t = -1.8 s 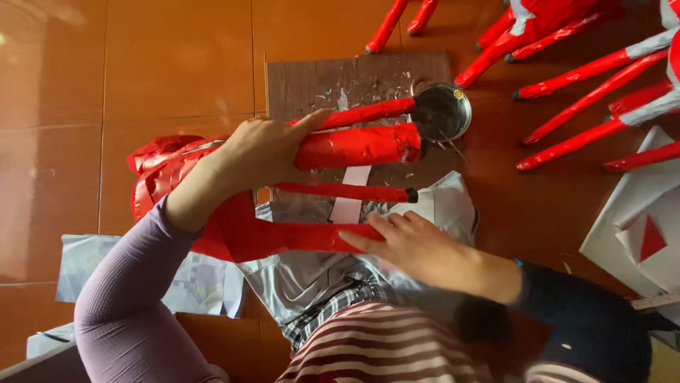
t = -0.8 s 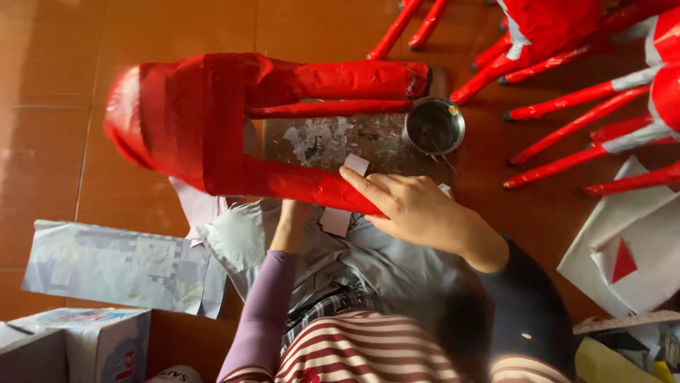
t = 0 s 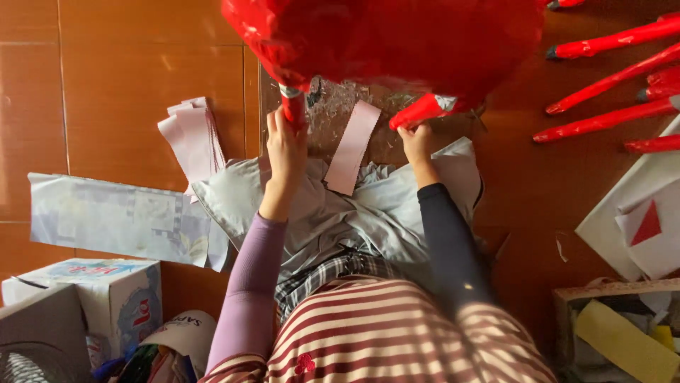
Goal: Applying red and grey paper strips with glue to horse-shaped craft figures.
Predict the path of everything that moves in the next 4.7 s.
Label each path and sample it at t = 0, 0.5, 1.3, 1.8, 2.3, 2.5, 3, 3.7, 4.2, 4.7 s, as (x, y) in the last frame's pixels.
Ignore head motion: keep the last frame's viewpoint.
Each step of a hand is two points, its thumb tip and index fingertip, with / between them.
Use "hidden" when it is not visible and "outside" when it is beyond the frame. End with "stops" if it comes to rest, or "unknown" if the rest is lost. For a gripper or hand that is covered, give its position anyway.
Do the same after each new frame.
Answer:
red paper horse figure: (382, 37) (380, 48) (370, 26) (178, 73) (169, 89) (166, 92) (176, 95) stops
left hand: (304, 123)/(285, 105) (310, 132)/(282, 105) (287, 127)/(273, 109) (293, 138)/(291, 123) (260, 189)/(255, 160) (262, 190)/(255, 164) (269, 192)/(261, 165) stops
right hand: (399, 122)/(407, 120) (397, 127)/(406, 106) (397, 135)/(404, 120) (309, 209)/(299, 150) (345, 188)/(341, 168) (377, 146)/(405, 109) (363, 136)/(405, 94) (362, 135)/(399, 97) (363, 132)/(400, 97) (379, 128)/(404, 95)

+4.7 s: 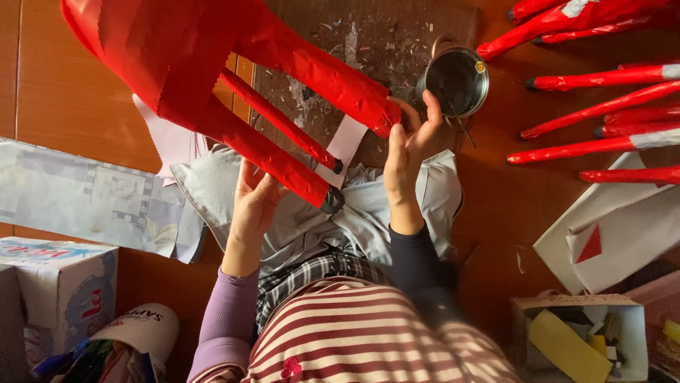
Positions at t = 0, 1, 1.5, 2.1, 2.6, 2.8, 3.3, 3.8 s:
red paper horse figure: (175, 53) (180, 51) (175, 40) (321, 26) (341, 33) (342, 32) (345, 38) (342, 40)
left hand: (269, 175)/(262, 146) (273, 173)/(264, 142) (285, 170)/(266, 133) (241, 102)/(218, 32) (299, 132)/(298, 121) (307, 139)/(315, 128) (318, 128)/(327, 114) (321, 126)/(332, 116)
right hand: (398, 124)/(427, 93) (403, 127)/(428, 92) (416, 95)/(418, 56) (361, 105)/(340, 57) (355, 103)/(352, 72) (357, 118)/(361, 84) (343, 140)/(369, 98) (336, 130)/(373, 93)

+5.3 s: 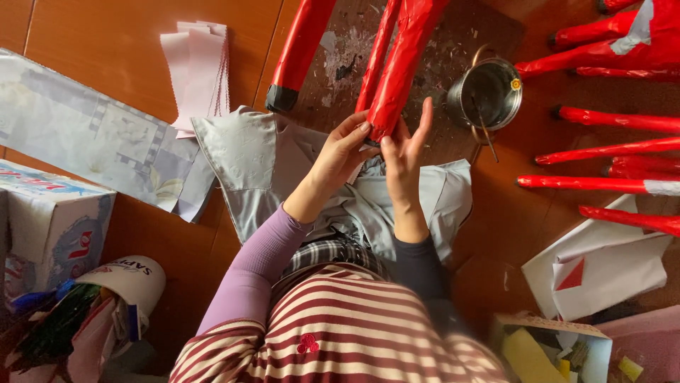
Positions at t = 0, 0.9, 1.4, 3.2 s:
red paper horse figure: (404, 43) (406, 42) (404, 41) (470, 99)
left hand: (363, 124)/(375, 112) (360, 125)/(374, 114) (355, 125)/(373, 110) (187, 218)/(188, 216)
right hand: (386, 135)/(429, 98) (389, 132)/(427, 99) (398, 120)/(430, 90) (496, 82)/(474, 52)

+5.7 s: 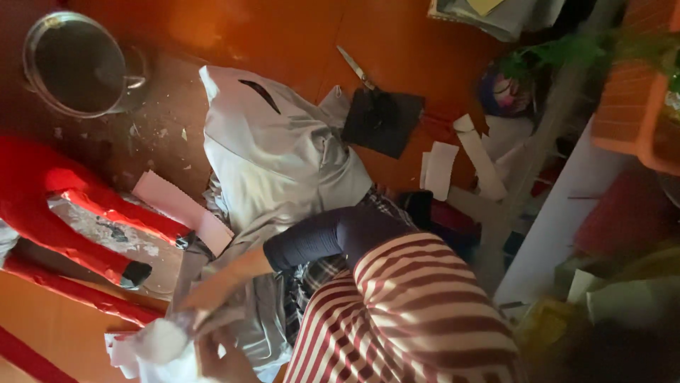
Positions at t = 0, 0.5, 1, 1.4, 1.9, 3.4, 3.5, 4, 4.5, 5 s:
red paper horse figure: (27, 197) (27, 197) (27, 197) (27, 197) (27, 197) outside outside outside outside outside
grey paper piece: (165, 343) (210, 272) (218, 328) (186, 316) (172, 355) (179, 370) (185, 362) (177, 367) (170, 323) (176, 266)
left hand: (223, 350)/(207, 351) (225, 314)/(211, 309) (229, 331)/(228, 323) (150, 327)/(136, 304) (114, 367)/(147, 356) (172, 360)/(169, 369) (177, 354)/(180, 358) (178, 350)/(169, 377) (185, 324)/(153, 326) (185, 268)/(168, 271)
right hand: (193, 318)/(176, 317) (210, 249)/(205, 248) (219, 330)/(225, 317) (159, 328)/(146, 317) (219, 346)/(183, 340) (151, 255)/(93, 249) (139, 267)/(78, 275) (64, 308)/(2, 277) (210, 228)/(186, 199) (188, 268)/(157, 237)

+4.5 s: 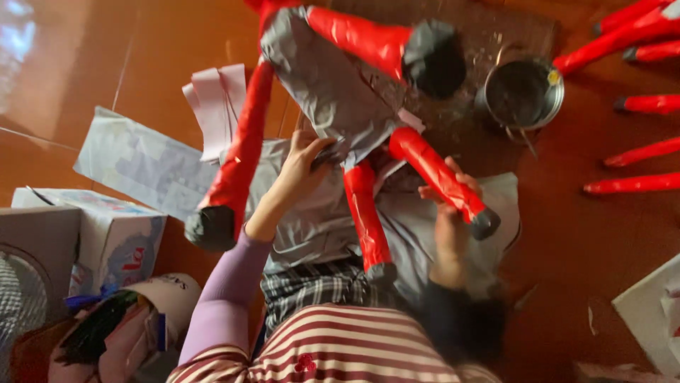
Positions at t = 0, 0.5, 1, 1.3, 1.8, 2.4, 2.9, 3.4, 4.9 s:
red paper horse figure: (327, 87) (306, 71) (308, 72) (311, 77) (338, 89) (394, 112) (411, 121) (411, 127) (407, 133)
grey paper piece: (331, 152) (370, 144) hidden hidden hidden hidden hidden hidden hidden
left hand: (328, 164)/(331, 139) (367, 151)/(366, 138) (378, 156)/(377, 145) (367, 129)/(366, 118) (264, 120)/(260, 99) (392, 187)/(391, 160) (234, 108)/(211, 93) (246, 113)/(237, 108) (232, 111)/(239, 90)
right hand: (450, 206)/(462, 174) (432, 203)/(444, 162) (425, 204)/(438, 163) (422, 217)/(436, 174) (466, 186)/(473, 157) (595, 217)/(601, 190) (601, 210)/(619, 190) (606, 207)/(617, 186) (595, 213)/(612, 196)

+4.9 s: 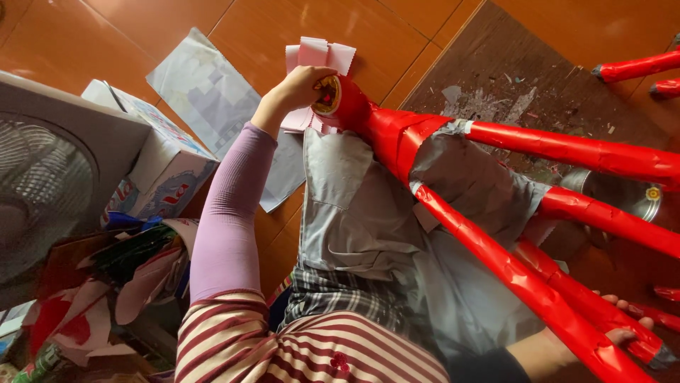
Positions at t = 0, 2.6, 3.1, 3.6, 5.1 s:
red paper horse figure: (462, 176) (460, 162) (459, 159) (458, 157) outside
left hand: (321, 90)/(337, 73) (315, 98)/(307, 79) (310, 98)/(307, 76) (284, 83)/(288, 77) (373, 173)/(382, 169)

